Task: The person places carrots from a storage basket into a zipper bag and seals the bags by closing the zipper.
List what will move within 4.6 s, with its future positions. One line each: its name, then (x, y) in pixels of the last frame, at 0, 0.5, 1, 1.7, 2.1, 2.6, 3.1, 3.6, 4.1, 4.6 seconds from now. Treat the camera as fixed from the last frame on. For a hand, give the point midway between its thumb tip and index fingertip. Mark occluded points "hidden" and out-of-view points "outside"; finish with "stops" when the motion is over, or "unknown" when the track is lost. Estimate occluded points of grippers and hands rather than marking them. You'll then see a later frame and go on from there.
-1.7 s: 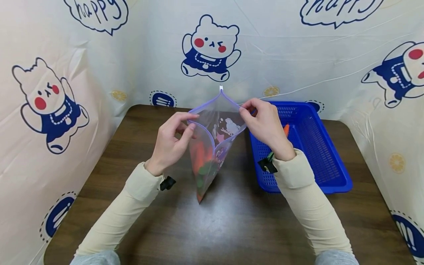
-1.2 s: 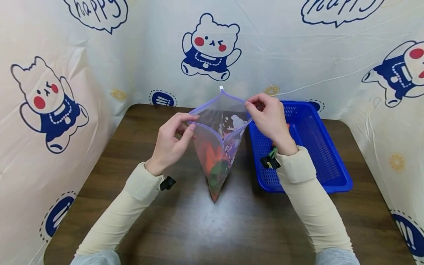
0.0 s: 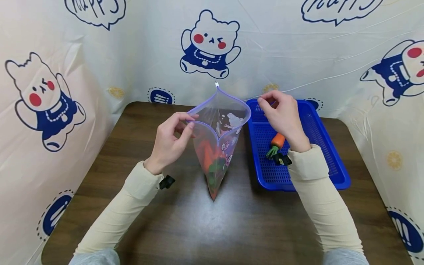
right hand: (254, 100) (265, 101) (273, 107) (271, 121) (274, 125) (277, 126) (276, 128) (275, 133) (275, 133) (271, 134)

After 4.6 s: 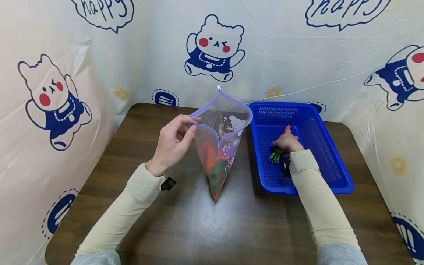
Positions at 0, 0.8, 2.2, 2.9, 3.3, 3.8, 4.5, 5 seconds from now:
orange carrot with green top: (283, 139) (283, 140) (283, 138) (283, 138) (283, 137) (282, 133) (281, 124) (281, 113)
right hand: (274, 137) (272, 140) (273, 137) (273, 137) (273, 136) (271, 132) (270, 123) (270, 113)

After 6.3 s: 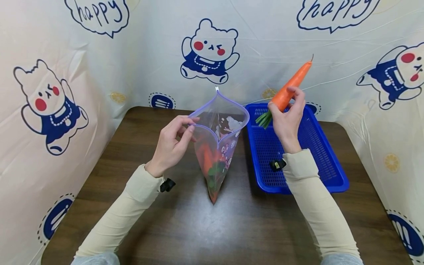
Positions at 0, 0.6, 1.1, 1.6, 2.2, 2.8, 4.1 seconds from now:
orange carrot with green top: (287, 92) (291, 85) (297, 78) (296, 74) (278, 73) (258, 75) (237, 91)
right hand: (273, 94) (277, 88) (281, 82) (281, 78) (262, 81) (242, 87) (222, 102)

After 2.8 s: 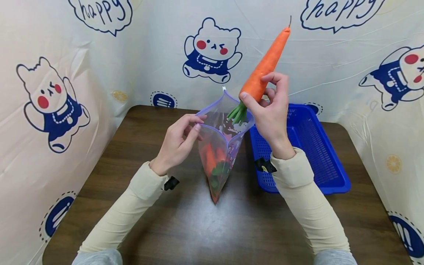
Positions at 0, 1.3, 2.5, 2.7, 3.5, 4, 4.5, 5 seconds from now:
clear zipper bag with purple rim and cartoon print: (220, 146) (221, 146) (214, 147) (213, 147) (214, 148) (215, 148) (212, 147) (205, 141)
orange carrot with green top: (262, 74) (240, 91) (218, 139) (217, 139) (218, 142) (220, 147) hidden hidden
left hand: (194, 125) (196, 125) (190, 124) (189, 124) (195, 128) (196, 146) (184, 142) (171, 128)
right hand: (246, 86) (226, 101) (237, 110) (235, 115) (236, 117) (238, 113) (237, 116) (240, 111)

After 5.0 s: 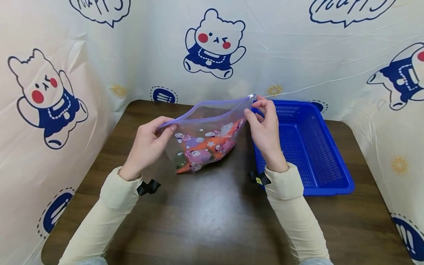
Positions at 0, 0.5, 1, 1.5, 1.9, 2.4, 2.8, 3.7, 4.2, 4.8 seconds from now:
clear zipper bag with purple rim and cartoon print: (206, 141) (201, 140) (197, 138) (200, 139) (202, 139) (203, 139) (201, 138) stops
left hand: (171, 126) (163, 123) (156, 116) (153, 112) (154, 107) (178, 112) (204, 123) (237, 129) stops
right hand: (243, 109) (243, 104) (238, 114) (243, 124) (245, 130) (244, 128) (243, 127) (238, 132) stops

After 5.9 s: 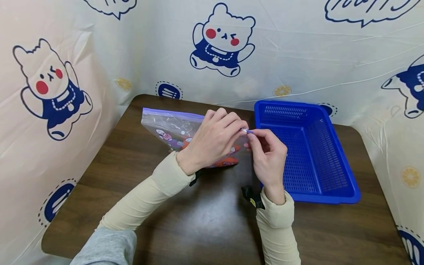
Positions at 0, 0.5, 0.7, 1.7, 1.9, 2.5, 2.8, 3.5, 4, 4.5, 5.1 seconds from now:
clear zipper bag with purple rim and cartoon print: (201, 140) (200, 140) (200, 141) (201, 142) (201, 142) (202, 142) (202, 141) (204, 142) (206, 142) stops
left hand: (239, 130) (238, 130) (237, 130) (230, 128) (229, 128) (224, 126) (220, 126) (213, 124) (208, 122) (204, 122) (200, 120)
right hand: (242, 134) (242, 134) (243, 134) (246, 134) (246, 134) (247, 133) (248, 133) (250, 133) (253, 132) (255, 132) (258, 132)

